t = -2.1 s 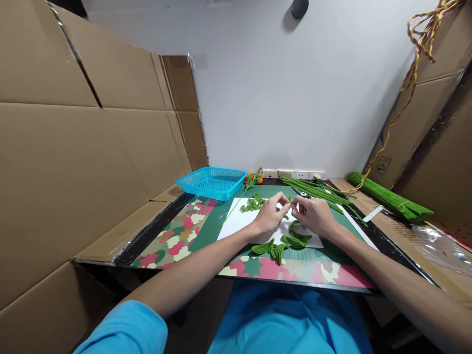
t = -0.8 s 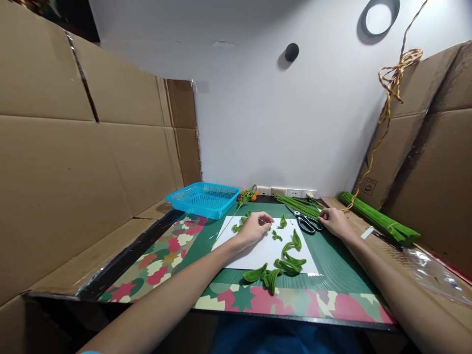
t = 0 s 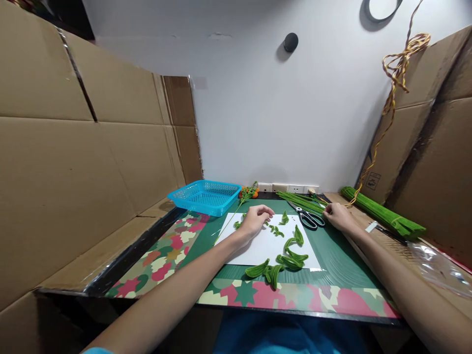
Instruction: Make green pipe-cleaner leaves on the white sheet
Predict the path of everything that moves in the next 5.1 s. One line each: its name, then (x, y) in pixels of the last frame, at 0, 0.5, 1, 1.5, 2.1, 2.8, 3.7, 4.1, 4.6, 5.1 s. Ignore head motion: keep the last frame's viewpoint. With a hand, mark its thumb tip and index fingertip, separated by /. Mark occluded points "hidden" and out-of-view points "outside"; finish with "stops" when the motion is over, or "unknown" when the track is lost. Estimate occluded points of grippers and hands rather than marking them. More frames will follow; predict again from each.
long green pipe cleaner: (313, 201) (304, 195) (293, 195) (290, 194) (288, 189) (293, 194) (292, 191) (292, 194) (299, 201) (299, 198)
left hand: (270, 215)/(274, 215) (262, 208)/(262, 200) (260, 208)/(260, 198) (271, 206)/(271, 214) (285, 213)/(283, 221) (294, 221)/(287, 231) (294, 222)/(293, 230) (297, 228)/(292, 239) (295, 228)/(290, 239) (295, 232)/(288, 243)
right hand: (321, 211)/(323, 212) (323, 196)/(321, 199) (323, 196)/(320, 199) (318, 197)/(315, 197) (298, 207)/(299, 209) (295, 209)/(297, 211) (296, 208)/(298, 212) (293, 211)/(295, 204) (303, 201)/(298, 199) (302, 217)/(295, 208)

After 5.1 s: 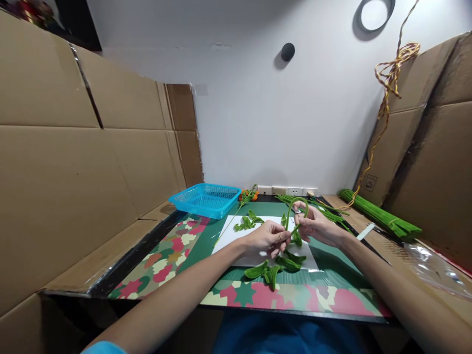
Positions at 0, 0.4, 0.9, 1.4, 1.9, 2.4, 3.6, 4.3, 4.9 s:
long green pipe cleaner: (297, 201) (303, 208) (301, 216) stops
left hand: (293, 234)/(286, 245) (296, 238)/(290, 250) (292, 222)/(293, 238) (292, 225)/(289, 231) (283, 215)/(283, 214) (286, 218)/(283, 217) (281, 216)/(278, 216) (281, 216)/(281, 220) (283, 219)/(283, 227)
right hand: (299, 219)/(294, 210) (302, 225)/(295, 217) (300, 219)/(303, 216) (300, 220)/(304, 216) (294, 219)/(303, 216) (294, 221)/(301, 216) (292, 221)/(296, 218) stops

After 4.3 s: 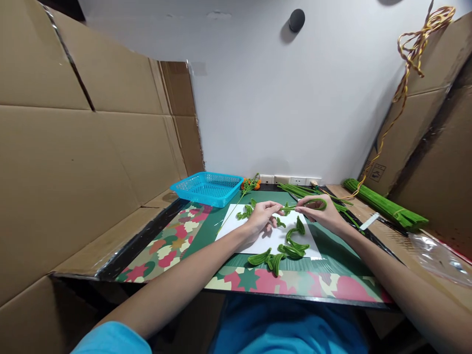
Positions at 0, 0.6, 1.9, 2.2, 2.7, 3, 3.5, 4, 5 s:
long green pipe cleaner: (302, 205) (304, 206) (304, 206) (303, 207) (304, 206) (303, 207) (304, 207) (304, 206) (296, 193)
left hand: (283, 205)/(282, 208) (285, 207)/(284, 216) (291, 206)/(283, 214) (292, 206)/(284, 215) (290, 207)/(285, 215) (290, 209)/(284, 214) (292, 207)/(288, 220) (293, 209)/(285, 216) (280, 192)/(276, 198)
right hand: (296, 210)/(298, 210) (298, 208)/(300, 210) (309, 189)/(303, 204) (306, 190)/(304, 208) (309, 187)/(305, 208) (311, 185)/(308, 207) (313, 185)/(307, 205) (312, 186)/(304, 202) (306, 185)/(304, 180)

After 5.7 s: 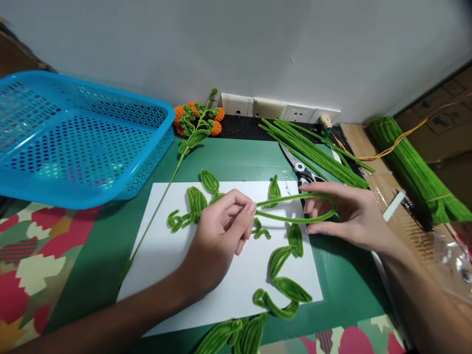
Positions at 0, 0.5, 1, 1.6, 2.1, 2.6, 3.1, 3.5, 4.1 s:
long green pipe cleaner: (295, 207) (290, 209) (288, 199) (286, 197) (260, 229) (262, 230) (267, 237) stops
left hand: (256, 206)/(252, 222) (250, 209)/(244, 230) (241, 199)/(227, 221) (258, 196)/(247, 214) (267, 219)/(250, 232) (264, 221)/(251, 235) (267, 230)/(254, 243) (269, 234)/(256, 244) (267, 231)/(254, 247)
right hand: (309, 234)/(303, 190) (303, 223)/(302, 191) (296, 234)/(294, 180) (310, 221)/(301, 194) (259, 259)/(264, 218) (275, 234)/(263, 216) (274, 246)/(270, 227) (280, 239)/(273, 228) (283, 243)/(274, 234)

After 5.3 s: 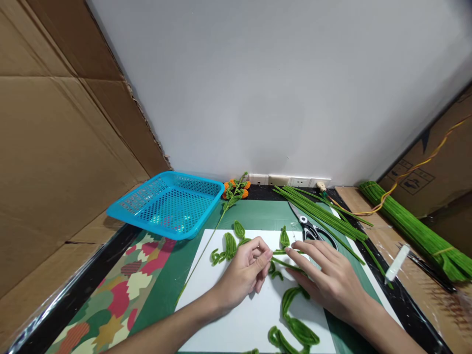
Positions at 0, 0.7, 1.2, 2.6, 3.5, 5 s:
long green pipe cleaner: (284, 258) (289, 262) (293, 261) (295, 259) (293, 253) (296, 254)
left hand: (274, 250)/(267, 262) (273, 249)/(268, 261) (273, 247)/(268, 260) (270, 244)/(266, 257) (264, 240)/(261, 253) (265, 240)/(261, 252)
right hand: (293, 264)/(286, 254) (290, 274)/(293, 255) (298, 267)/(298, 260) (305, 262)/(301, 260) (309, 258)/(301, 257) (303, 266)/(298, 247)

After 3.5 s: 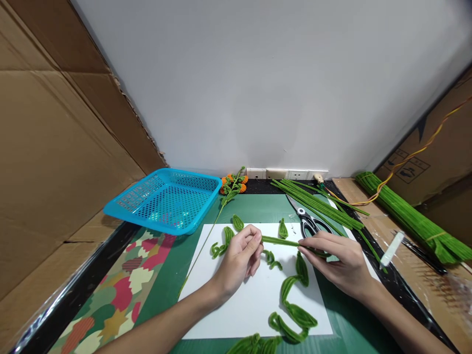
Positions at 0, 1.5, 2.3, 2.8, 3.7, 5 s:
long green pipe cleaner: (291, 244) (293, 244) (293, 241) (293, 241) (292, 241) (287, 232)
left hand: (262, 233)/(259, 245) (263, 232)/(259, 244) (261, 232)/(259, 244) (262, 231)/(258, 244) (261, 231)/(257, 243) (256, 225)/(253, 237)
right hand: (306, 248)/(298, 247) (300, 255)/(295, 238) (307, 251)/(306, 236) (307, 253)/(304, 233) (308, 250)/(305, 239) (316, 240)/(316, 244)

